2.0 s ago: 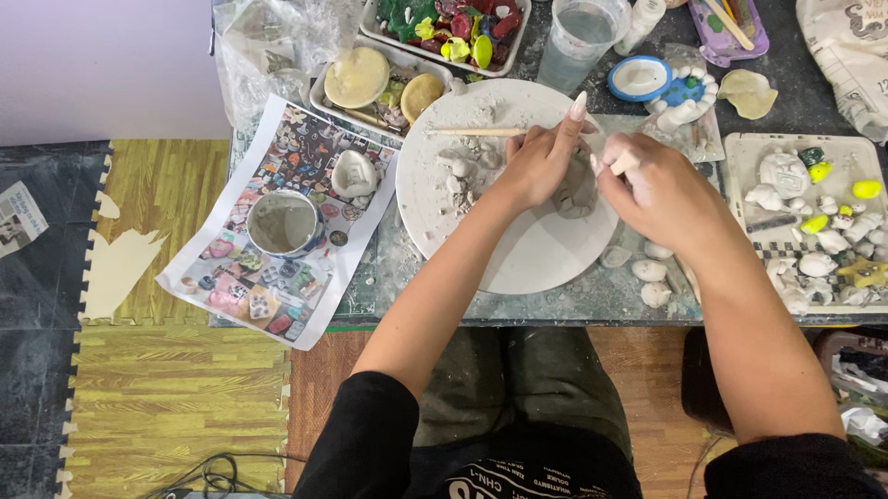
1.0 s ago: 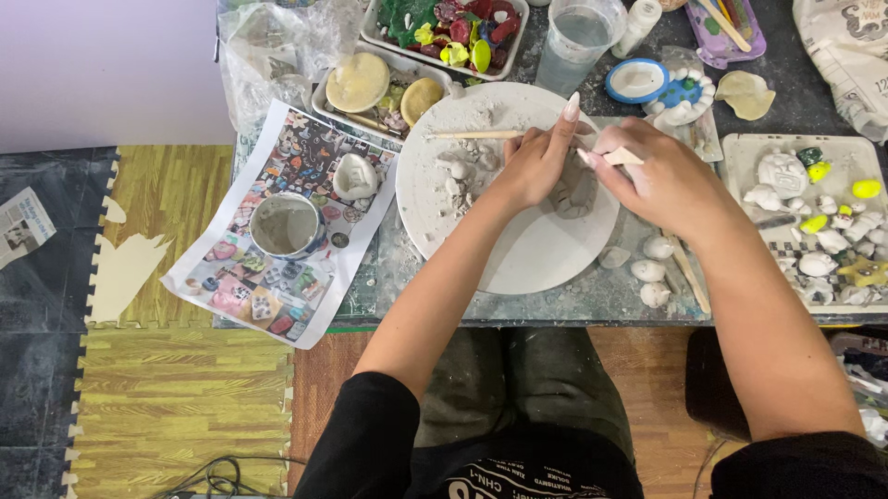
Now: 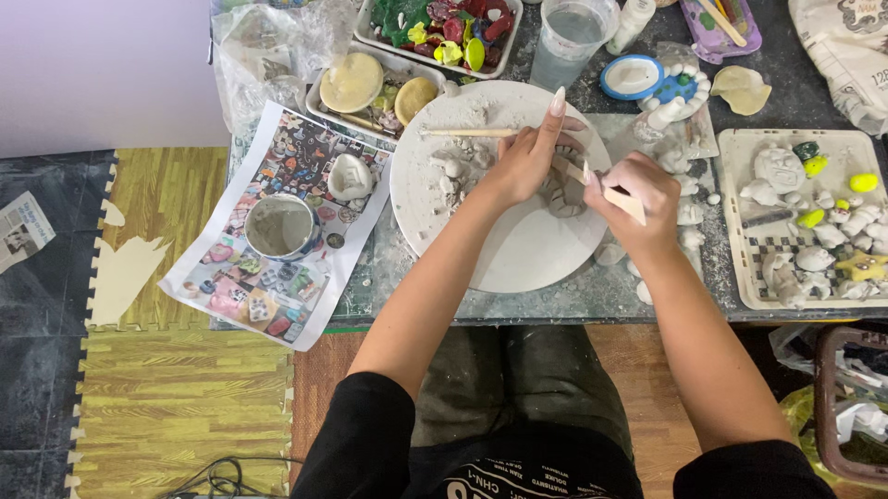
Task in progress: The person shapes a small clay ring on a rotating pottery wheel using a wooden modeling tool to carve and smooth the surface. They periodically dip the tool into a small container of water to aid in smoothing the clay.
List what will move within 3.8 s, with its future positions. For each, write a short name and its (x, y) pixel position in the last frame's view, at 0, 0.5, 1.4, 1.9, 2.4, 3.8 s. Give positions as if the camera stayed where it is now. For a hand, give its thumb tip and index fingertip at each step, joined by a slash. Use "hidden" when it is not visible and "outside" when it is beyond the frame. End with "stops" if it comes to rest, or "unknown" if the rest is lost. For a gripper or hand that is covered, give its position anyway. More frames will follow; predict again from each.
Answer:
flat wooden modeling tool: (599, 189) (593, 198) (594, 205) (679, 169) (680, 196) (542, 204)
heart-shaped clay ring dish: (562, 184) (562, 184) (562, 184) (563, 187) (504, 230) (465, 248)
left hand: (554, 107)/(583, 127) (556, 109)/(581, 129) (558, 111)/(584, 131) (563, 116)/(587, 143) (518, 206)/(515, 153) (475, 273)/(422, 225)
right hand: (588, 177)/(608, 188) (576, 192)/(597, 199) (579, 217)/(596, 209) (660, 171)/(664, 168) (684, 191)/(683, 201) (537, 206)/(535, 203)

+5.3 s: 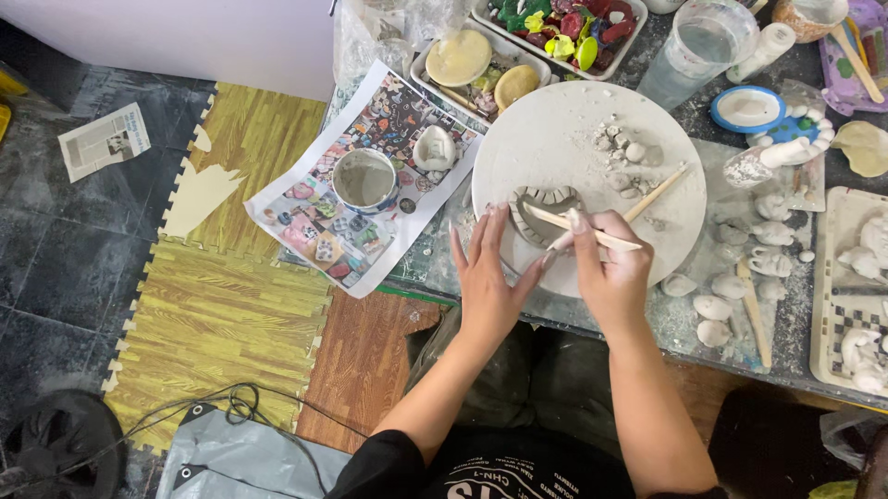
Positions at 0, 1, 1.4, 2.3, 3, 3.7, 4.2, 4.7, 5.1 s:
flat wooden modeling tool: (583, 229) (627, 250) (608, 258) (636, 250) (675, 281) (707, 240) (691, 248) (625, 254) (627, 264)
left hand: (542, 264)/(496, 210) (487, 243)/(484, 228) (515, 235)/(515, 200) (543, 230)/(542, 187) (543, 238)/(542, 197) (518, 227)/(521, 195) (511, 225)/(516, 194) (510, 227)/(514, 195) (502, 245)/(505, 215)
right hand: (576, 221)/(571, 224) (622, 242)/(617, 245) (601, 262)/(603, 248) (623, 240)/(631, 258) (690, 264)/(677, 281) (706, 241)/(696, 240) (692, 253)/(690, 259) (590, 279)/(612, 245) (582, 332)/(621, 259)

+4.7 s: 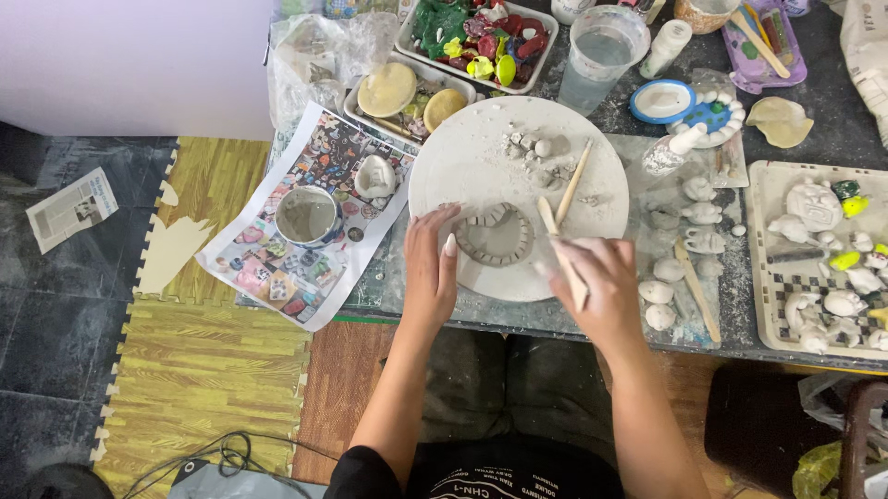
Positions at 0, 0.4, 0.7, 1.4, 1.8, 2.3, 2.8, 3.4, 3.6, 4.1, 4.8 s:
flat wooden modeling tool: (562, 252) (545, 267) stops
blue and white ceramic cup: (307, 216) (307, 216) (307, 216) (353, 217) (424, 181) (436, 178) stops
bunch of small gray clay lumps: (544, 154) (544, 154) (544, 154) (544, 154) (544, 154) (544, 154) (547, 154) (556, 166) (555, 162) (456, 165) (428, 197)
left hand: (452, 240)/(454, 210) (449, 258)/(449, 229) (394, 245)/(342, 221) (400, 228)/(308, 200) (464, 210)/(390, 146) (473, 204)/(417, 163) (475, 204)/(404, 151) (475, 204)/(403, 151) (474, 205)/(403, 152) (479, 203)/(413, 156) (481, 207)/(412, 152)
right hand: (543, 280)/(556, 245) (535, 331)/(562, 257) (600, 287)/(611, 264) (606, 223)/(616, 192) (586, 208)/(596, 193) (547, 195)/(555, 175) (542, 162)/(547, 146) (576, 179)/(563, 149) (568, 169)/(564, 152) (490, 158)/(486, 149) (546, 159)/(553, 145)

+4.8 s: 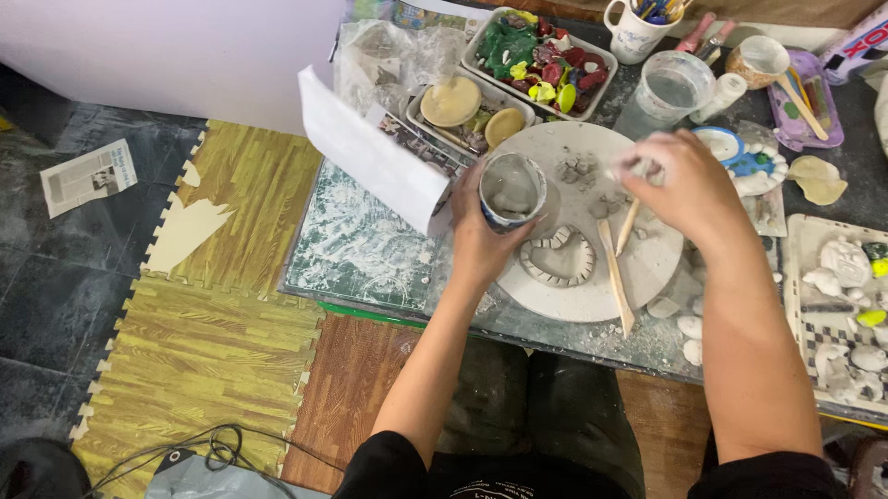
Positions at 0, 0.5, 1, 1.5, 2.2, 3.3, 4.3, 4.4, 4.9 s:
blue and white ceramic cup: (512, 190) (518, 195) (517, 197) (520, 192) (519, 182) (521, 279) (524, 317) (523, 321) (525, 311)
small clay-smeared spray bottle: (734, 193) (734, 193) (734, 193) (734, 193) (742, 191) (580, 302) (580, 345) (581, 345) (773, 239)
bunch of small gray clay lumps: (509, 202) (517, 206) (518, 205) (520, 204) (519, 194) (522, 292) (524, 330) (522, 333) (528, 326)
left hand: (538, 221)/(481, 159) (534, 230)/(495, 163) (536, 231)/(492, 168) (545, 226)/(495, 163) (543, 216)/(493, 154) (556, 308)/(483, 244) (556, 345)/(489, 284) (554, 347)/(488, 284) (560, 344)/(495, 273)
right hand: (607, 182)/(614, 170) (598, 210)/(605, 192) (560, 196)/(554, 172) (801, 187)/(824, 177) (726, 192)/(762, 178) (564, 324)/(541, 271) (565, 365)/(546, 315) (573, 364)/(549, 314) (750, 217)/(830, 160)

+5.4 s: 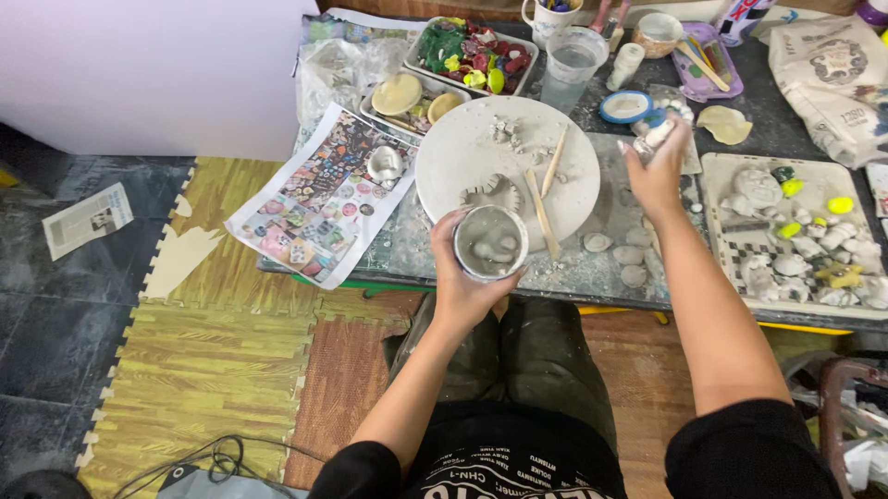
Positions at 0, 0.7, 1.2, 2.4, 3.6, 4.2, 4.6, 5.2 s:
blue and white ceramic cup: (490, 243) (513, 253) (509, 253) (505, 253) stops
bunch of small gray clay lumps: (491, 251) (510, 250) (508, 252) (506, 254) (506, 264) (507, 263) (504, 277) (502, 257)
left hand: (520, 269)/(461, 214) (530, 284)/(489, 224) (527, 283)/(484, 224) (522, 283)/(482, 230) stops
right hand: (624, 146)/(672, 110) (517, 262)/(520, 239) (532, 263)/(528, 244) (519, 269)/(527, 249) (512, 284)/(527, 263) (511, 277)/(523, 254) (513, 276)/(515, 260) (522, 271)/(528, 246)

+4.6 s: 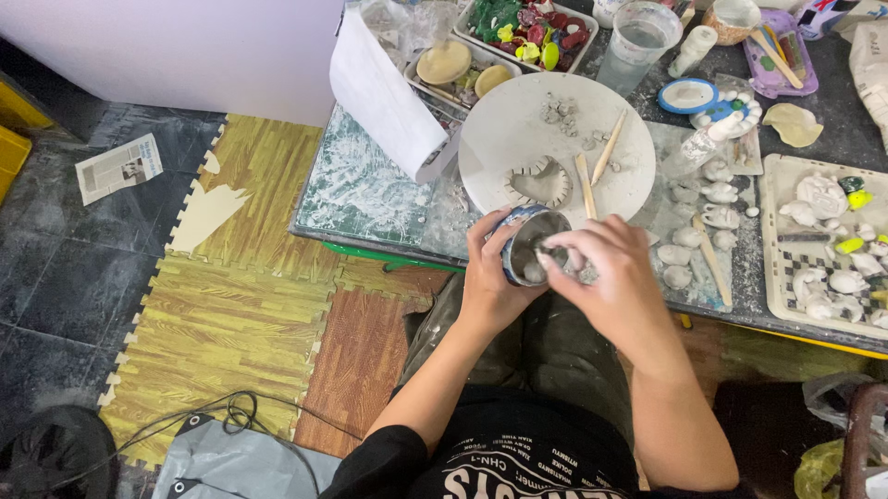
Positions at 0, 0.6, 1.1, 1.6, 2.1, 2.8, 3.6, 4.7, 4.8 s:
blue and white ceramic cup: (534, 245) (532, 245) (534, 233) (531, 195) stops
bunch of small gray clay lumps: (536, 269) (536, 248) (540, 244) (534, 204) (526, 201) (530, 204) (524, 216) (525, 201) (524, 200)
left hand: (555, 276)/(513, 224) (549, 277)/(512, 222) (551, 264)/(513, 207) (548, 230)/(507, 168) (545, 230)/(512, 165) (541, 230)/(505, 174) stops
right hand: (545, 269)/(550, 252) (556, 265)/(565, 238) (546, 262)/(557, 233) (547, 225)/(551, 199) (542, 206)/(551, 184) (531, 220)/(548, 202) (527, 236)/(543, 218) (528, 220)/(549, 207) (527, 219)/(550, 206)

